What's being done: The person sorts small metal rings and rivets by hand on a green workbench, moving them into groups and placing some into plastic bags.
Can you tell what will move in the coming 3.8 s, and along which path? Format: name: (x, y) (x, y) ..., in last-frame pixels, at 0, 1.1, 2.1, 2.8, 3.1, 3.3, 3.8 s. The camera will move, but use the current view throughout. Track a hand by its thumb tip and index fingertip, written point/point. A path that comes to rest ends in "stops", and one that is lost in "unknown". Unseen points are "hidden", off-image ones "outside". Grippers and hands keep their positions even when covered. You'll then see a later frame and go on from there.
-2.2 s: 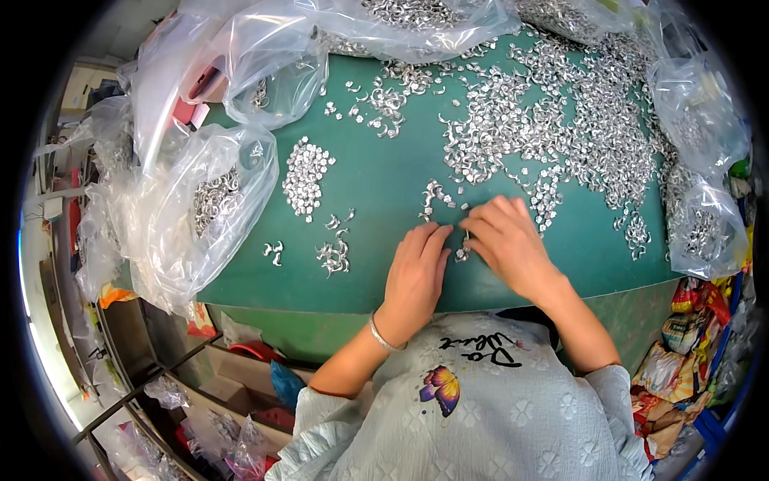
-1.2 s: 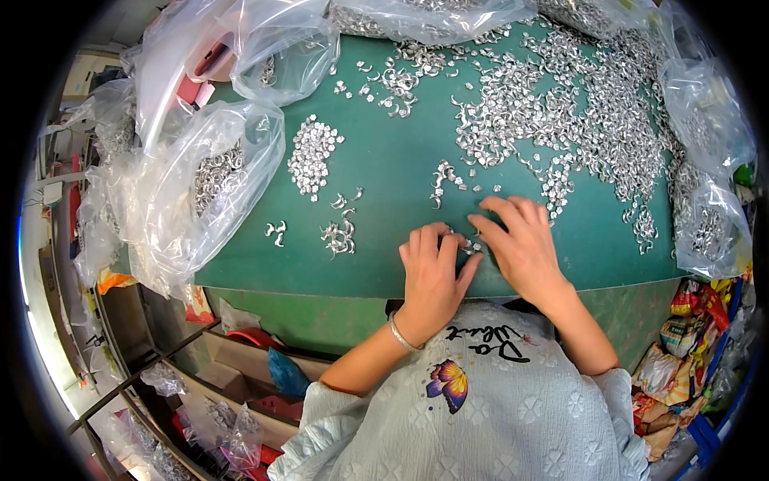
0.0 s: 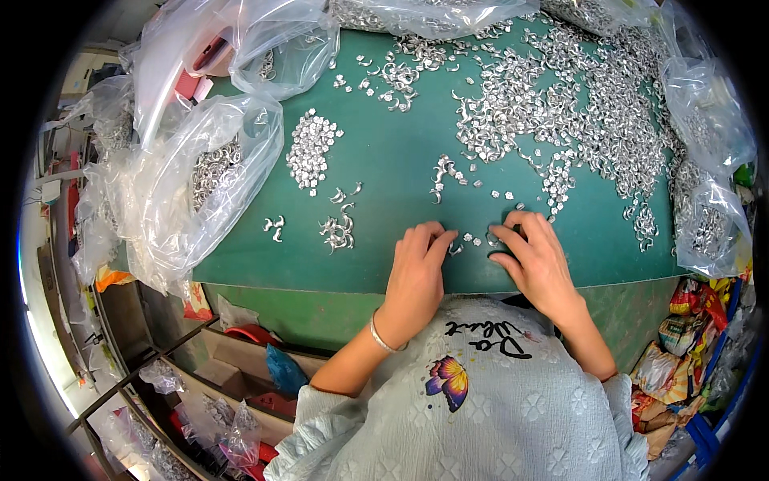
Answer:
small bunch of curved silver metal pieces: hidden (439, 282) (445, 251) (432, 235) (432, 235) (432, 236) (416, 239)
left hand: (437, 257)/(453, 231) (442, 288)/(441, 274) (445, 257)/(444, 246) (432, 241)/(428, 229) (431, 242)/(427, 230) (431, 241)/(427, 230) (414, 248)/(409, 229)
right hand: (500, 257)/(496, 225) (414, 240)/(406, 230) (470, 223)/(468, 208) (470, 170)/(469, 166) (485, 195)/(484, 190) (479, 216)/(477, 208) (439, 240)/(432, 227)

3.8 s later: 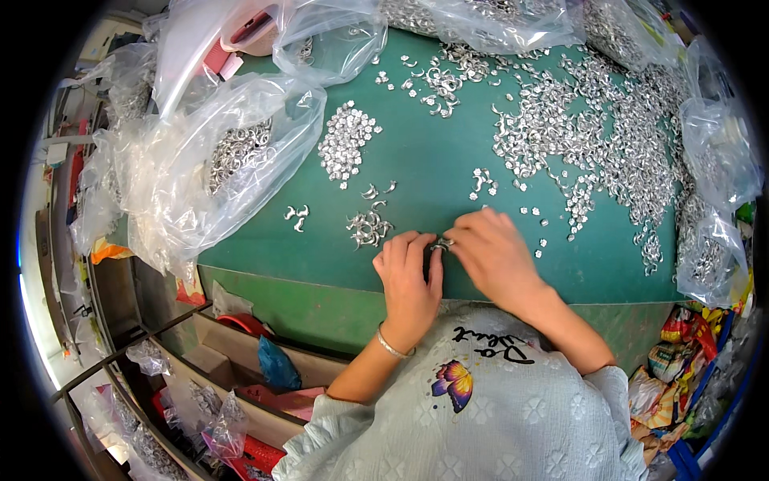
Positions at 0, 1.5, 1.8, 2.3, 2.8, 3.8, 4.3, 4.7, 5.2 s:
left hand: (436, 253)/(434, 234) (410, 217)/(403, 195) (453, 222)/(465, 184) (464, 216)/(472, 188) (447, 212)/(449, 201) (398, 223)/(394, 204) (380, 218)/(374, 210) (468, 238)/(471, 224) (513, 251)/(521, 233)
right hand: (463, 247)/(458, 234) (494, 233)/(494, 201) (504, 232)/(509, 194) (512, 176)/(514, 162) (513, 239)/(518, 232) (496, 246)/(500, 237) (423, 230)/(421, 214) (535, 229)/(534, 206) (542, 230)/(543, 219)

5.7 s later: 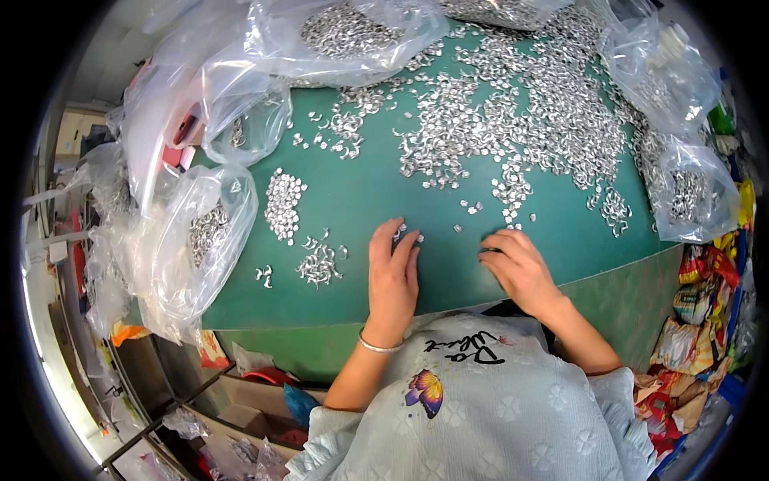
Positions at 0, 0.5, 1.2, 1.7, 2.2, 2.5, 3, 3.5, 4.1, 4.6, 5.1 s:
left hand: (410, 251)/(414, 229) (458, 250)/(485, 207) (466, 242)/(486, 219) (469, 245)/(492, 219) (462, 247)/(475, 225) (455, 224)/(464, 206) (477, 217)/(490, 197) (488, 200)/(492, 194) (503, 246)/(510, 219) (504, 239)/(512, 220) (508, 229)/(514, 216)
right hand: (487, 267)/(486, 257) (568, 205)/(579, 185) (519, 179)/(518, 168) (520, 193)/(521, 180) (538, 208)/(545, 200) (508, 202)/(515, 160) (537, 211)/(538, 195) (547, 174)/(550, 169) (545, 238)/(550, 225) (537, 231)/(540, 221) (551, 223)/(555, 218)

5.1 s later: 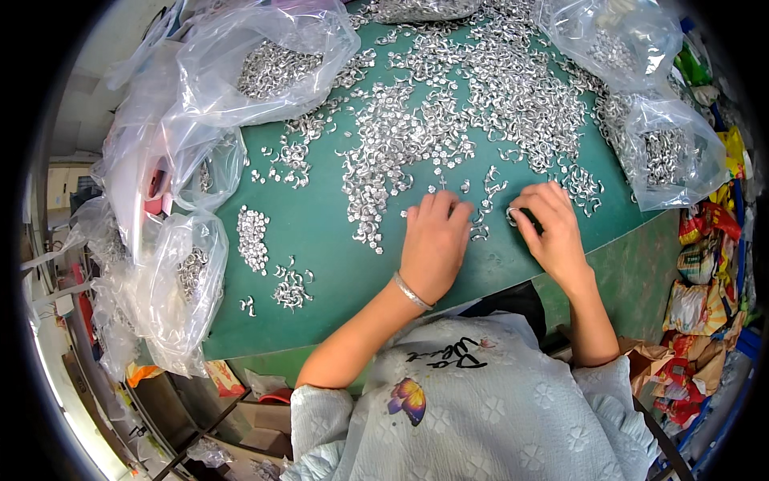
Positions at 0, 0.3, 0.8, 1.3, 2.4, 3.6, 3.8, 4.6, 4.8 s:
left hand: (469, 228)/(472, 214) (466, 224)/(465, 219) (431, 270)/(426, 243) (453, 249)/(454, 228) (478, 194)/(483, 179) (412, 230)/(422, 213) (405, 241)/(415, 219) (406, 247)/(416, 223) (402, 251)/(410, 227)
right hand: (513, 215)/(516, 209) (509, 225)/(513, 221) (466, 241)/(468, 231) (523, 202)/(524, 192) (518, 200)/(517, 188) (454, 232)/(444, 219) (453, 243)/(445, 227) (448, 244)/(445, 235) (444, 244)/(439, 234)

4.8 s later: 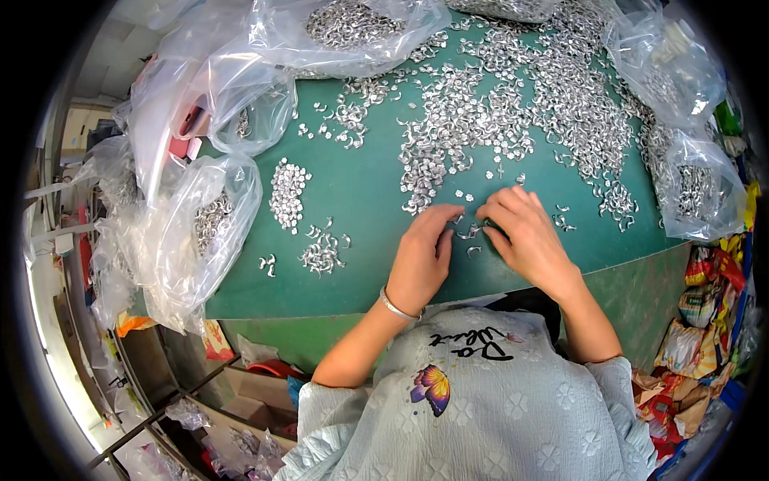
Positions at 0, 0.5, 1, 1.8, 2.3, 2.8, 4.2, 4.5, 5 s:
small heap of curved silver metal pieces: (619, 203) (619, 203) (619, 203) (619, 203) (619, 203) (619, 203) (623, 207) (622, 201) (634, 211)
left hand: (446, 232)/(460, 208) (465, 239)/(477, 212) (485, 252)/(493, 216) (468, 256)/(472, 233) (472, 262)/(484, 236) (452, 263)/(462, 250) (379, 267)/(384, 257) (372, 266)/(376, 255) (354, 260)/(357, 249)
right hand: (488, 231)/(487, 221) (531, 213)/(532, 206) (547, 222)/(547, 207) (537, 234)/(542, 224) (511, 240)/(524, 221) (554, 220)/(570, 206) (611, 197)/(620, 195) (609, 192)/(620, 185) (579, 177)/(609, 158)

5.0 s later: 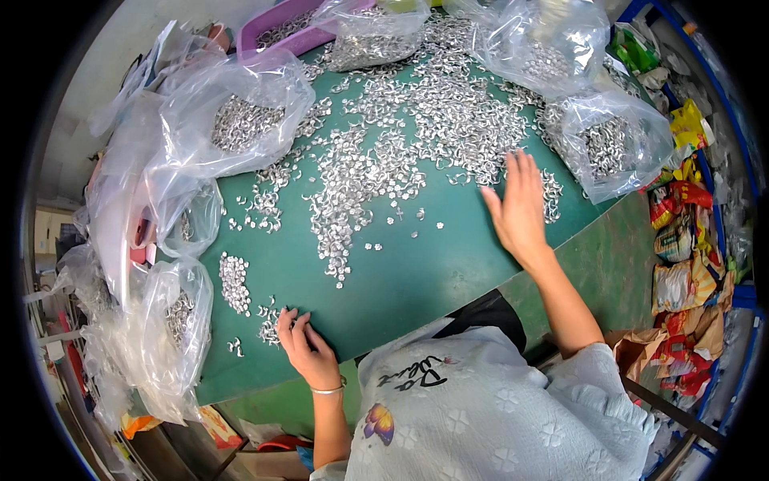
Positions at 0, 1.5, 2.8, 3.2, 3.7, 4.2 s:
left hand: (305, 328)/(305, 319) (315, 323)/(269, 317) (354, 321)/(348, 312) (350, 305)/(338, 288) (344, 275)/(338, 266) (252, 304)/(231, 293)
right hand: (484, 187)/(507, 157) (390, 231)/(396, 182) (355, 288)/(336, 271) (400, 210)/(391, 204) (380, 254)/(371, 240) (593, 150)/(598, 142)

